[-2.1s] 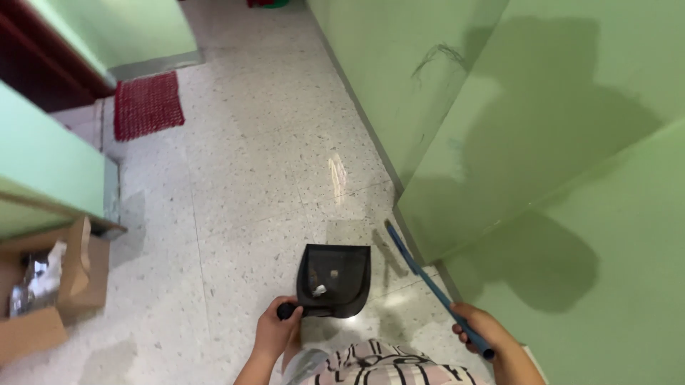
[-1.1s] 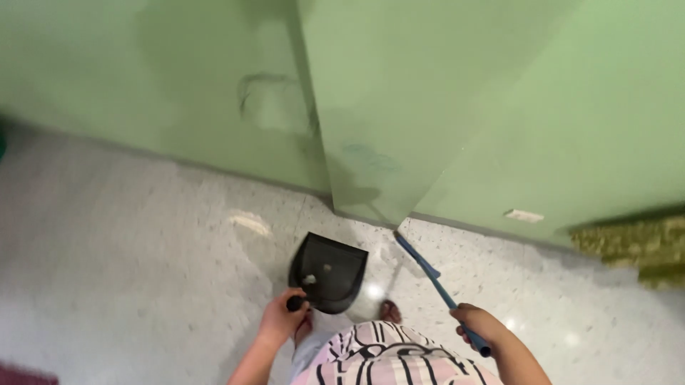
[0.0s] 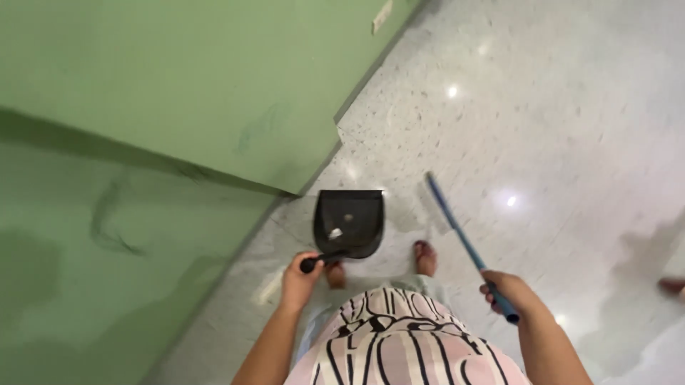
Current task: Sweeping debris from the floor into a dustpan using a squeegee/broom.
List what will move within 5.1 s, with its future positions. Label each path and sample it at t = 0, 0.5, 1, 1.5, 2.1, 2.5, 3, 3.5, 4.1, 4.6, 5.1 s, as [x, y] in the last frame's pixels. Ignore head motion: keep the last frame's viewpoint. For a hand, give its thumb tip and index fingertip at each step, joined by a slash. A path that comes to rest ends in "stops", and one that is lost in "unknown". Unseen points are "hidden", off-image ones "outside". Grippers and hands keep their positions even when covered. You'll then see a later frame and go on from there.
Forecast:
black long-handled dustpan: [348, 226] [328, 238] [319, 236] [319, 210] [317, 204] [315, 208] [301, 214] [307, 217] [319, 226] [355, 233] [368, 241]
blue broom: [468, 246] [421, 301] [387, 279] [359, 175] [357, 191] [345, 235] [332, 221] [369, 218] [338, 267] [418, 232] [389, 284]
left hand: [320, 265]/[312, 259] [302, 268]/[299, 259] [300, 263]/[297, 255] [293, 248]/[292, 241] [287, 252]/[286, 244] [279, 255]/[278, 247] [266, 259]/[265, 251] [269, 270]/[269, 261] [284, 273]/[285, 264] [316, 277]/[319, 269] [337, 285]/[339, 277]
right hand: [484, 271]/[483, 286] [431, 338]/[429, 343] [388, 312]/[388, 312] [354, 200]/[353, 199] [357, 239]/[363, 232] [342, 283]/[351, 272] [323, 267]/[334, 251] [365, 260]/[375, 248] [335, 310]/[339, 297] [401, 258]/[413, 254] [383, 327]/[389, 316]

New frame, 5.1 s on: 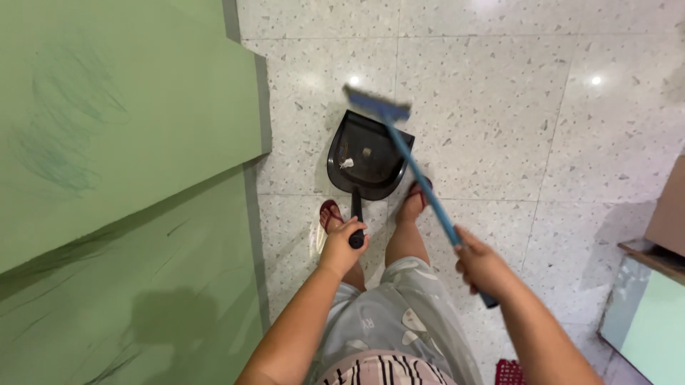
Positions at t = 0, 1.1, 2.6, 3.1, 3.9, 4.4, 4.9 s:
black long-handled dustpan: [367, 159] [399, 152] [603, 127] [638, 113] [679, 75] outside outside
blue broom: [428, 192] [498, 153] [619, 155] outside outside outside outside
left hand: [367, 238]/[364, 228] [407, 236]/[405, 224] [590, 214]/[587, 204] [605, 196]/[602, 186] [638, 156]/[641, 144] outside outside
right hand: [455, 249]/[453, 228] [519, 216]/[525, 188] [625, 218]/[633, 190] outside outside outside outside

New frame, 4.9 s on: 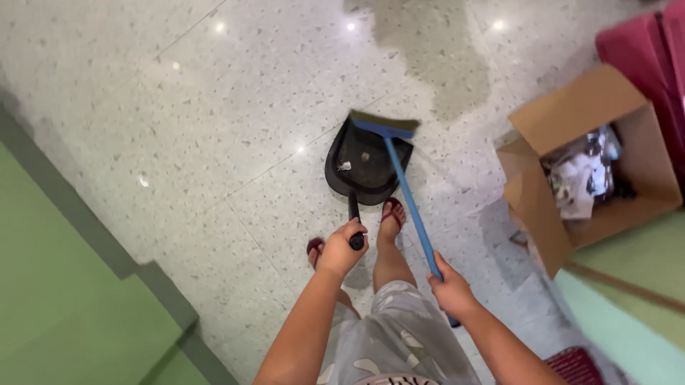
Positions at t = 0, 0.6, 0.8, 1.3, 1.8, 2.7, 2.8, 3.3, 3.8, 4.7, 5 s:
black long-handled dustpan: [366, 164] [359, 213] [360, 224] [365, 234] [375, 262] [398, 314] [397, 315] [397, 325] [394, 326] [363, 348] [361, 352]
blue broom: [415, 216] [459, 188] [467, 193] [400, 278] [462, 275] [496, 316] [490, 304] outside [423, 366] outside [420, 374]
left hand: [366, 241]/[364, 232] [327, 287]/[328, 278] [323, 296]/[325, 287] [337, 303]/[339, 295] [340, 322]/[342, 317] [368, 376]/[373, 368] [371, 378]/[375, 369] [365, 383]/[369, 373] [369, 384]/[373, 375] outside outside
right hand: [429, 276]/[436, 251] [435, 228]/[454, 215] [441, 230]/[458, 219] [394, 336]/[405, 313] [431, 309]/[448, 299] [471, 340]/[475, 336] [463, 331]/[467, 322] outside outside outside outside

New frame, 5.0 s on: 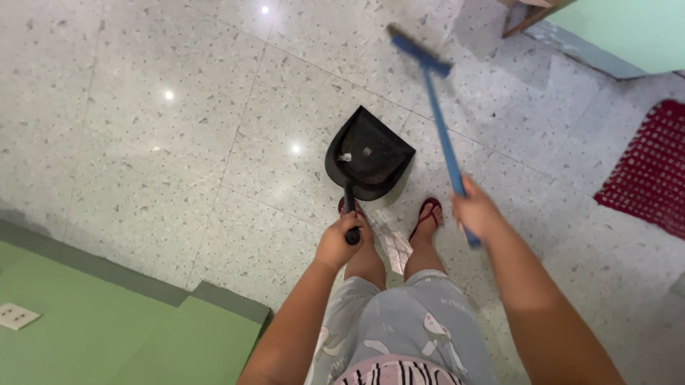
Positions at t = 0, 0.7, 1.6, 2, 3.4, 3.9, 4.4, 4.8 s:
black long-handled dustpan: [366, 157] [363, 168] [386, 222] [391, 230] [413, 244] [438, 237] [482, 215] [487, 211]
blue broom: [445, 143] [449, 185] [450, 207] [458, 227] [476, 236] [527, 218] [522, 247] [577, 203]
left hand: [361, 236]/[361, 223] [369, 243]/[366, 233] [409, 292]/[404, 284] [403, 300]/[398, 291] [423, 311]/[420, 302] [444, 314]/[442, 302] [484, 285]/[484, 280] [481, 285]/[480, 274]
right hand: [451, 196]/[457, 174] [471, 248]/[475, 220] [467, 259]/[472, 233] [483, 279]/[485, 250] [487, 287]/[494, 261] [535, 275]/[537, 252] [530, 299]/[534, 274] [581, 257]/[584, 232]

